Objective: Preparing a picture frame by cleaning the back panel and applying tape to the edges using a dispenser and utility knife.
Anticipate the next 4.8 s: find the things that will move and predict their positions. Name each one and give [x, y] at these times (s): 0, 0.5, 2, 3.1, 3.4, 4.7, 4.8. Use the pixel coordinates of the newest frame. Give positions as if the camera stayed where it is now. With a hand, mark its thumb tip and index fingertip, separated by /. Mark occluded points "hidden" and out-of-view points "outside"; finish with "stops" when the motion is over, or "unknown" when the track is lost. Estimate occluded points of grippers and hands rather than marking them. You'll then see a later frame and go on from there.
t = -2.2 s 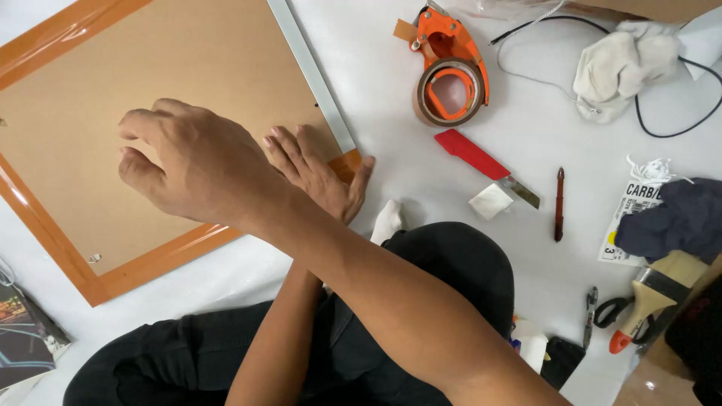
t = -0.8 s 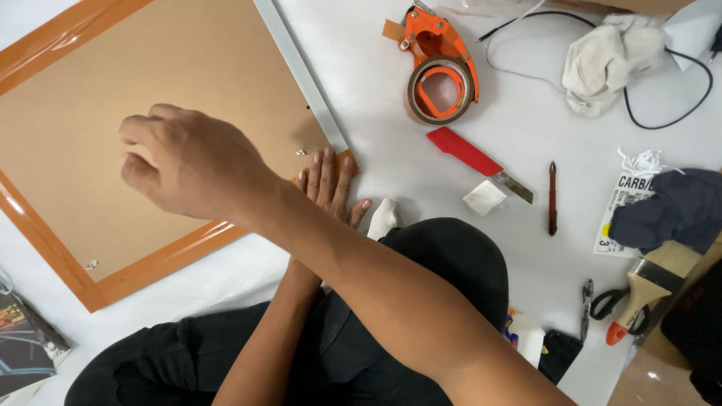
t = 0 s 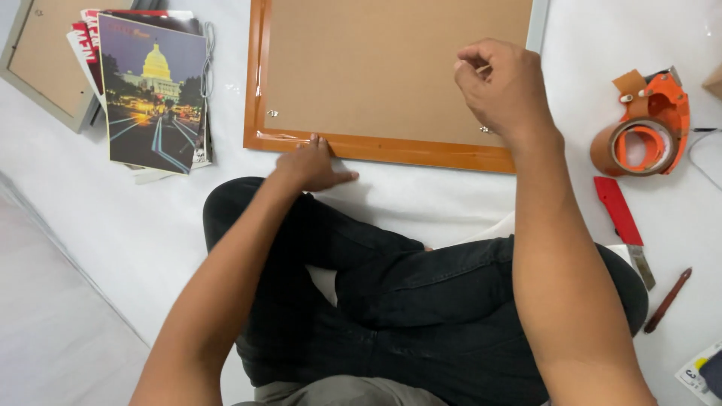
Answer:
left hand: [357, 176]/[321, 143] [239, 137]/[232, 141] [247, 130]/[244, 140] [230, 149]/[233, 124] [236, 149]/[240, 126] [228, 149]/[228, 149] [225, 147]/[217, 127]
right hand: [464, 68]/[460, 59] [436, 115]/[457, 78] [438, 117]/[458, 72] stops

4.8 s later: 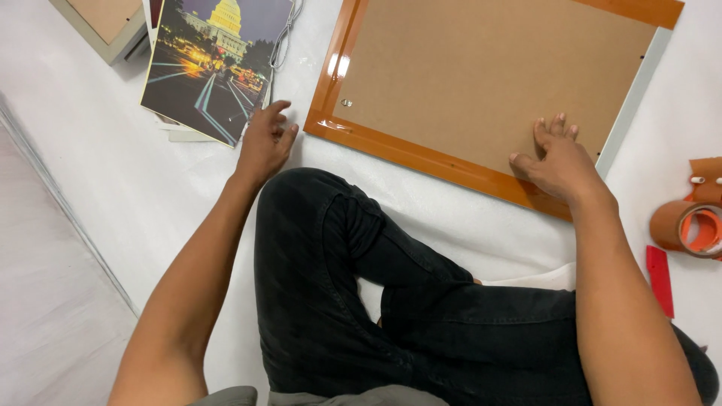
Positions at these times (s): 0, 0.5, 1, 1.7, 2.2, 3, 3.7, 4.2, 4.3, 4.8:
small folded white cloth: hidden hidden hidden [669, 329] [669, 329] outside [554, 167] [543, 155] [544, 155] [538, 152]
left hand: [293, 128]/[289, 105] [310, 150]/[302, 119] [314, 152]/[301, 131] [446, 180]/[439, 145] [508, 241]/[530, 204] [498, 231]/[510, 192] [544, 169]/[537, 140] [533, 145]/[528, 147] [536, 151]/[527, 149] [527, 139]/[526, 143]
right hand: [516, 162]/[539, 125] [516, 163]/[538, 126] [518, 162]/[543, 125] outside outside outside [568, 167]/[567, 158] [556, 152]/[556, 150] [555, 152]/[557, 149] [547, 160]/[549, 161]

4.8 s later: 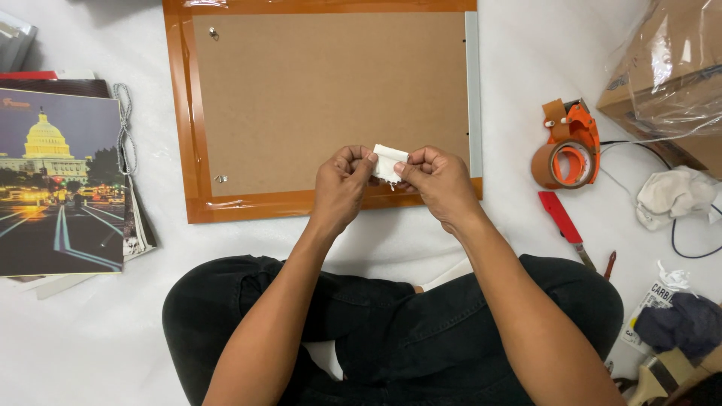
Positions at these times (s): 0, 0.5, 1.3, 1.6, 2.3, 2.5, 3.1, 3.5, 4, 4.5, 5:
small folded white cloth: [389, 164] [391, 161] [390, 153] [390, 155] [389, 161] [391, 164] [394, 166] [425, 185] [329, 195] [225, 203] [203, 211]
left hand: [373, 156]/[376, 158] [379, 156]/[378, 159] [361, 146]/[368, 150] [377, 156]/[372, 156] [369, 155]/[372, 160] [377, 160]/[374, 164] [382, 163]/[381, 165] [217, 164]/[200, 145] [206, 230]/[154, 204] [200, 237]/[144, 209] [199, 238]/[155, 209]
right hand: [399, 168]/[402, 167] [398, 168]/[401, 164] [395, 173]/[393, 168] [398, 175]/[392, 171] [405, 178]/[395, 171] [404, 178]/[394, 171] [397, 173]/[394, 154] [427, 220]/[423, 184] [357, 235]/[327, 197] [268, 216]/[223, 206] [245, 221]/[203, 216]

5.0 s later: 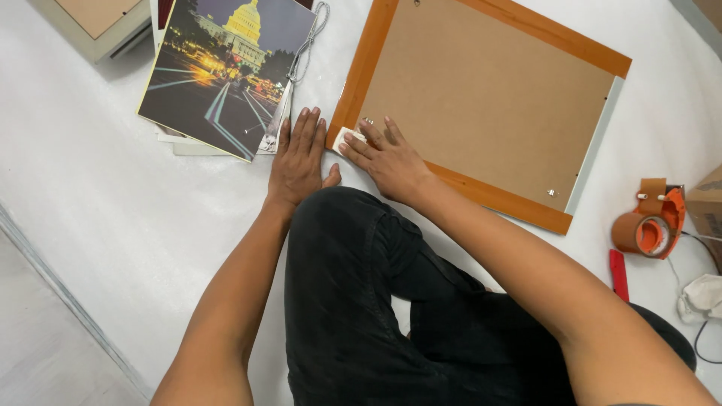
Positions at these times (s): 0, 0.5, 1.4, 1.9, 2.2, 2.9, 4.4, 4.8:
small folded white cloth: [347, 141] [388, 160] [446, 173] [522, 202] [440, 172] [446, 171] [357, 139] [536, 209]
left hand: [338, 162]/[325, 118] [339, 155]/[320, 146] [340, 154]/[351, 123] [340, 153]/[351, 121] [338, 155]/[346, 120] [346, 153]/[356, 121] [340, 156]/[349, 116] [347, 154]/[361, 121]
right hand: [381, 167]/[344, 145] [420, 196]/[384, 170] [473, 210]/[445, 177] [546, 252]/[519, 205] [478, 209]/[438, 174] [471, 202]/[444, 175] [379, 162]/[353, 142] [568, 247]/[534, 214]

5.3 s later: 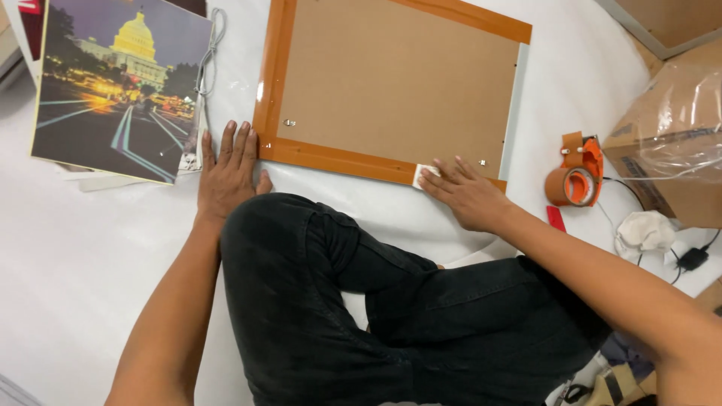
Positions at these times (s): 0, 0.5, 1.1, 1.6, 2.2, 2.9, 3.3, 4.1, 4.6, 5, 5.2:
small folded white cloth: [425, 176] [258, 149] [259, 60] outside outside [526, 17] [514, 18] outside [266, 80] [275, 155] [349, 165]
left hand: [265, 169]/[254, 128] [261, 175]/[233, 130] [253, 170]/[247, 132] [260, 166]/[248, 129] [267, 168]/[258, 127] [271, 174]/[262, 133] [268, 172]/[261, 132] [265, 171]/[256, 136] [263, 176]/[238, 129] [263, 177]/[245, 131] [261, 175]/[265, 138]
right hand: [463, 201]/[423, 180] [290, 168]/[253, 152] [274, 113]/[262, 62] [296, 15]/outside outside [506, 26]/[520, 29] [502, 39]/[511, 18] outside [276, 123]/[267, 82] [294, 184]/[273, 156] [367, 197]/[347, 168]

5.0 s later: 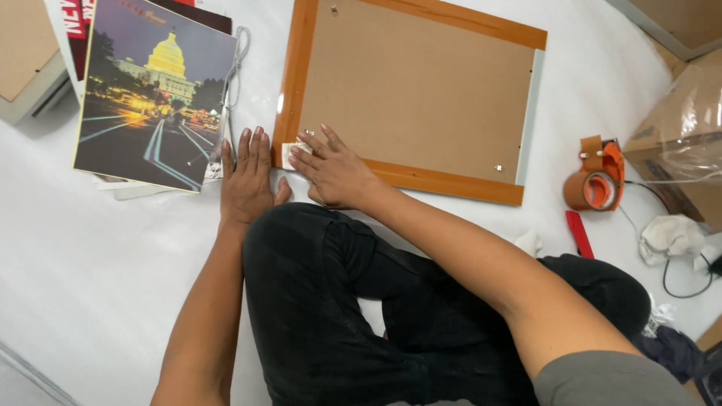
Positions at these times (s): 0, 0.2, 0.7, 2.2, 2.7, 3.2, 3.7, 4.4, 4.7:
small folded white cloth: [293, 156] [364, 164] [506, 187] [364, 168] [513, 193] [354, 169] [275, 81] outside outside
left hand: [282, 176]/[265, 133] [280, 175]/[284, 139] [282, 171]/[287, 134] [280, 176]/[279, 135] [281, 175]/[274, 136] [276, 175]/[252, 132] [274, 178]/[260, 135] [275, 175]/[262, 135] [276, 181]/[264, 140]
right hand: [312, 183]/[291, 157] [383, 195]/[363, 167] [511, 217]/[503, 190] [389, 196]/[364, 171] [534, 225]/[512, 192] [379, 197]/[350, 174] [265, 120]/[279, 86] outside [367, 14]/outside

